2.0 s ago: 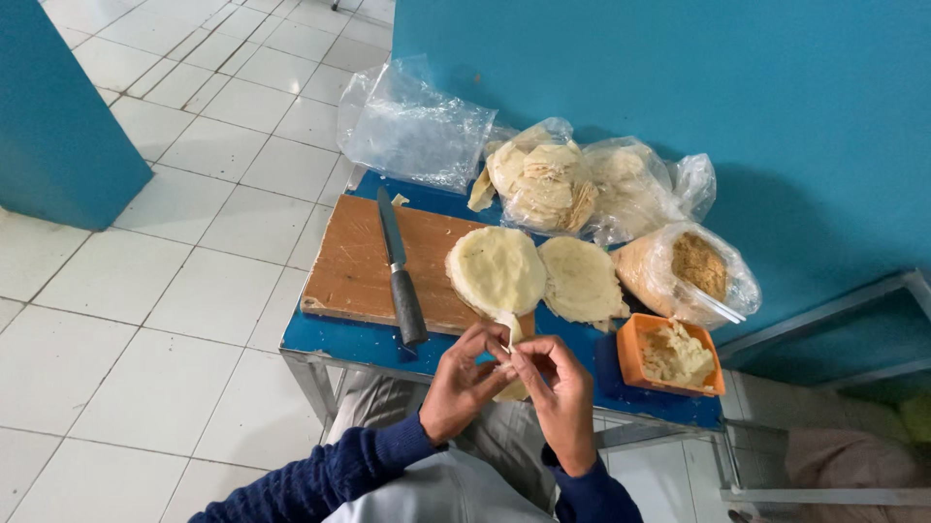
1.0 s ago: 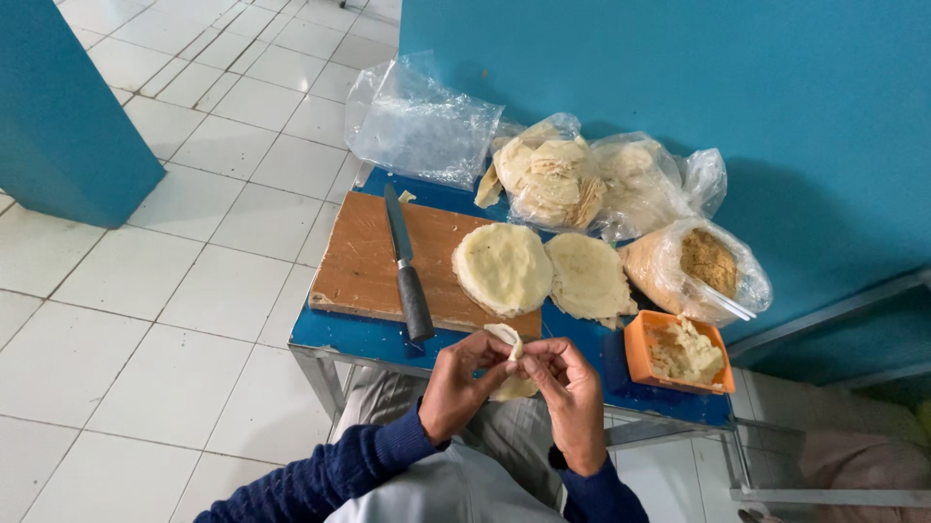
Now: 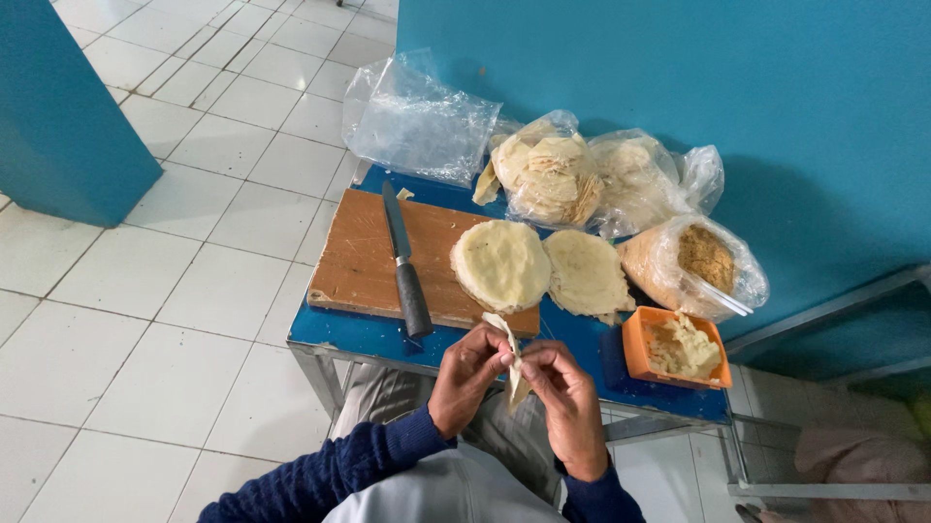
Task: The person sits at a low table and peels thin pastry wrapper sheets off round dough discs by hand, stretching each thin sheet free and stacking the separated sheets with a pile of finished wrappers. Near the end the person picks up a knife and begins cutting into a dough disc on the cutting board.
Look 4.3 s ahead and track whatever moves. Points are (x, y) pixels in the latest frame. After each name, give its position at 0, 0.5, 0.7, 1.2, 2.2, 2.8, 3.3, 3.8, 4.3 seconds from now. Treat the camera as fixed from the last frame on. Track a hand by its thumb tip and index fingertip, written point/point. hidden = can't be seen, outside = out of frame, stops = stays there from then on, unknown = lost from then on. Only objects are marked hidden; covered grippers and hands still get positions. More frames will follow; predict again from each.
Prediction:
thin pale pastry wrapper sheet: (514, 359) (513, 360) (515, 362) (516, 370) (509, 358) (468, 334) (371, 267) (423, 257) (509, 273)
thin pale pastry wrapper sheet: hidden hidden hidden hidden (542, 354) (543, 347) (546, 221) (498, 242) (491, 236)
left hand: (511, 356)/(507, 358) (518, 364)/(510, 357) (515, 366)/(510, 361) (506, 359)/(505, 357) (502, 344)/(493, 331) (438, 296)/(445, 295) (346, 248)/(357, 235) (403, 239)/(414, 227) (493, 289)/(496, 257)
right hand: (525, 366)/(520, 370) (527, 369)/(521, 368) (528, 367)/(525, 370) (537, 369)/(538, 371) (549, 350)/(542, 340) (585, 348)/(570, 334) (553, 271)/(551, 254) (492, 305)/(488, 275) (522, 319)/(526, 293)

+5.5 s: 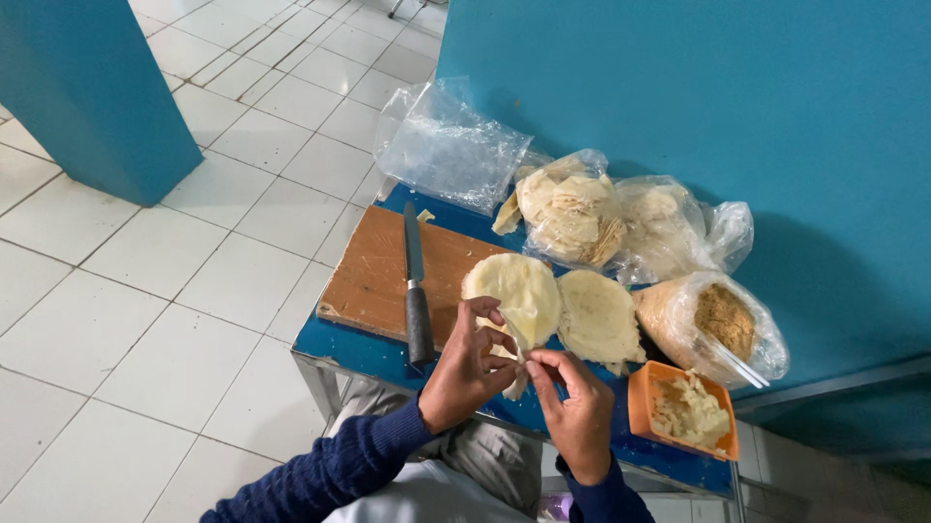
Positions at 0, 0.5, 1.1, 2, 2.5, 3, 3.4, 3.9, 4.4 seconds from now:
thin pale pastry wrapper sheet: (512, 349) (504, 354) (493, 366) (484, 407) (490, 423) (461, 389) (369, 316) (407, 274) (531, 307)
thin pale pastry wrapper sheet: hidden hidden hidden (519, 397) (519, 413) (529, 411) (614, 361) (517, 294) hidden
left hand: (519, 372)/(513, 313) (515, 375)/(496, 317) (515, 378)/(492, 358) (485, 385)/(479, 364) (503, 391)/(494, 373) (456, 328)/(450, 340) (372, 269)/(385, 280) (424, 241)/(437, 238) (540, 276)/(542, 265)
right hand: (529, 366)/(536, 357) (526, 372)/(528, 366) (520, 376)/(520, 376) (544, 391)/(537, 389) (550, 398)/(541, 394) (572, 423)/(562, 411) (653, 368)/(641, 346) (508, 328)/(503, 301) (560, 311)/(559, 296)

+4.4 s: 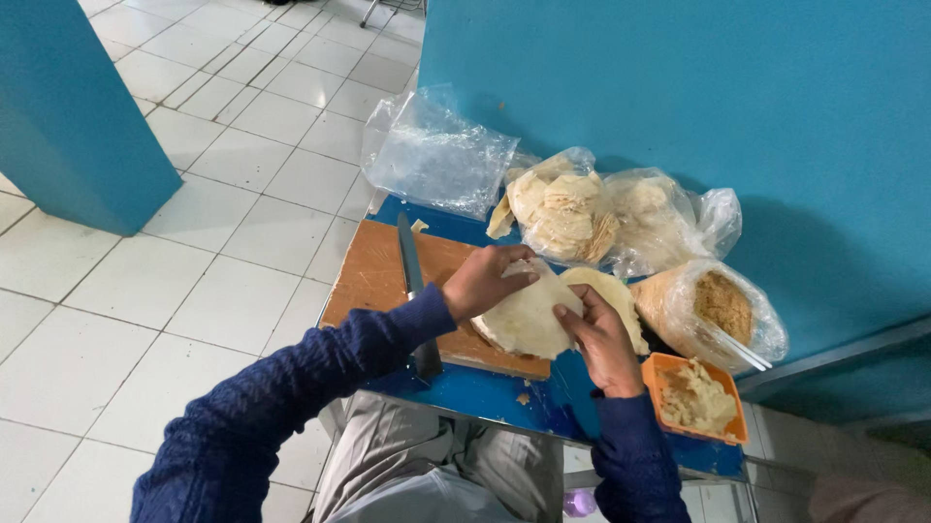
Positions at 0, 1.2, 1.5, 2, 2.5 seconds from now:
black-handled kitchen knife: (415, 288) (415, 288) (414, 289) (572, 338) (552, 343)
thin pale pastry wrapper sheet: (534, 309) (514, 296) stops
left hand: (538, 277)/(538, 265) (483, 286)/(495, 264) (410, 233)/(420, 217) (449, 257)/(453, 233) (483, 301)/(495, 262)
right hand: (559, 310)/(557, 294) (510, 316)/(507, 298) (406, 351)/(414, 298) (583, 384)/(590, 355) (561, 396)/(569, 357)

